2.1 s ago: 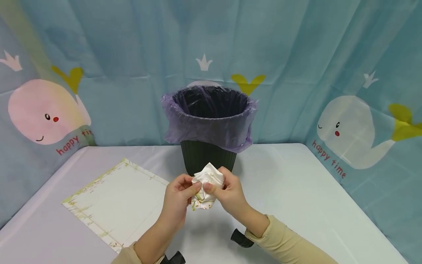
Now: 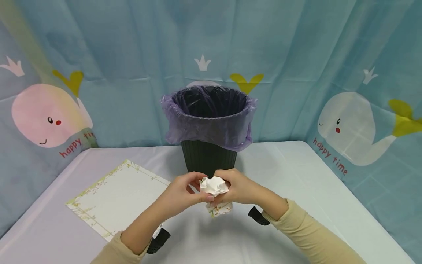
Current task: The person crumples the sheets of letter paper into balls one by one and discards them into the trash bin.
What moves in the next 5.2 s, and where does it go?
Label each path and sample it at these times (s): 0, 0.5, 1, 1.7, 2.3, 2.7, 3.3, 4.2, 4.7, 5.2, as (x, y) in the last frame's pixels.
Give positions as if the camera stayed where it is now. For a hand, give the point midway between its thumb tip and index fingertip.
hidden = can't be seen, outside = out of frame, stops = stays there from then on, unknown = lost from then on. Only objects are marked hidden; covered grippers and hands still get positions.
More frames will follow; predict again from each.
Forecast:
white letter paper with floral border: (216, 192) (215, 181) (213, 189) (212, 176) (212, 179) (212, 175) (212, 178) (207, 177) (208, 173) (211, 184)
left hand: (205, 188) (201, 185) (200, 184) (199, 177) (200, 176) (202, 174) (206, 181) (198, 176) (206, 175) (206, 184)
right hand: (208, 198) (205, 181) (207, 186) (206, 173) (206, 177) (208, 180) (207, 182) (202, 174) (205, 169) (202, 182)

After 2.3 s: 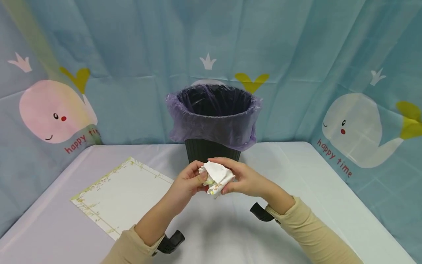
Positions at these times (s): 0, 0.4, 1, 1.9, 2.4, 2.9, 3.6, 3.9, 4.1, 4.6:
white letter paper with floral border: (216, 177) (216, 174) (216, 177) (211, 175) (213, 172) (216, 183) (220, 189) (218, 189) (221, 182) (221, 178)
left hand: (205, 175) (206, 173) (210, 179) (203, 175) (210, 173) (210, 183) (212, 185) (211, 183) (212, 179) (216, 180)
right hand: (210, 176) (212, 179) (211, 181) (207, 172) (209, 168) (207, 180) (214, 193) (219, 189) (220, 181) (220, 176)

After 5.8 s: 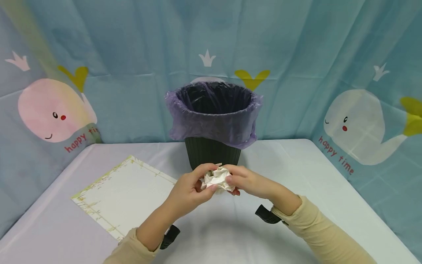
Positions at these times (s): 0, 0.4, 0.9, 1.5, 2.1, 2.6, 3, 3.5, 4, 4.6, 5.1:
white letter paper with floral border: (218, 179) (216, 185) (215, 176) (209, 172) (217, 177) (214, 180) (211, 184) (209, 175) (214, 174) (216, 173) (213, 179)
left hand: (213, 181) (213, 187) (209, 179) (200, 166) (211, 180) (209, 180) (204, 181) (201, 173) (208, 179) (210, 177) (206, 183)
right hand: (218, 182) (215, 185) (210, 179) (207, 176) (217, 177) (211, 184) (207, 184) (206, 176) (213, 178) (212, 176) (209, 179)

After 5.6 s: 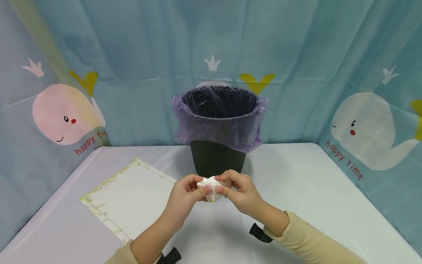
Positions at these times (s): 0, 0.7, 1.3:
white letter paper with floral border: (212, 188) (240, 160) (255, 112)
left hand: (206, 187) (176, 100) (181, 102)
right hand: (212, 188) (242, 158) (258, 114)

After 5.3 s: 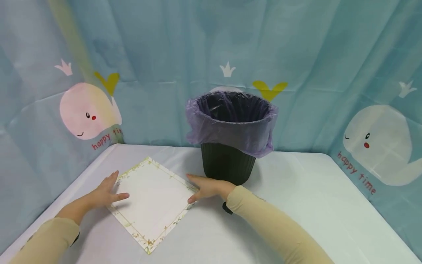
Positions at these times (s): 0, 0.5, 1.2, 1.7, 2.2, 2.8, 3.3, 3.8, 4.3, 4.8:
white letter paper with leafy border: (148, 201) (150, 201) (162, 196) (175, 185) (183, 187) (176, 185) (177, 171) (188, 165) (202, 164) (219, 165)
left hand: (118, 184) (120, 192) (138, 187) (161, 181) (179, 175) (168, 175) (160, 179) (164, 170) (184, 155) (201, 168)
right hand: (183, 190) (183, 197) (183, 197) (183, 197) (181, 191) (179, 192) (191, 169) (195, 179) (198, 167) (213, 167)

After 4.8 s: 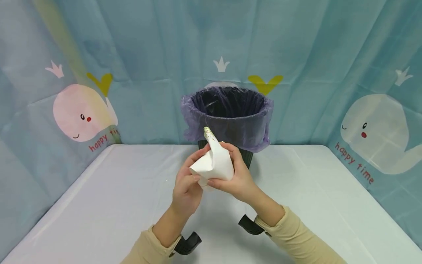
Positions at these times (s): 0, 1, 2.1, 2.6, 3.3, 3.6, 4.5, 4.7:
white letter paper with leafy border: (212, 162) (218, 174) (211, 174) (221, 170) (223, 179) (223, 170) (225, 166) (225, 170)
left hand: (196, 166) (209, 161) (196, 158) (207, 158) (209, 165) (213, 158) (210, 153) (217, 160)
right hand: (209, 164) (211, 172) (210, 169) (214, 175) (224, 171) (229, 150) (226, 156) (227, 159)

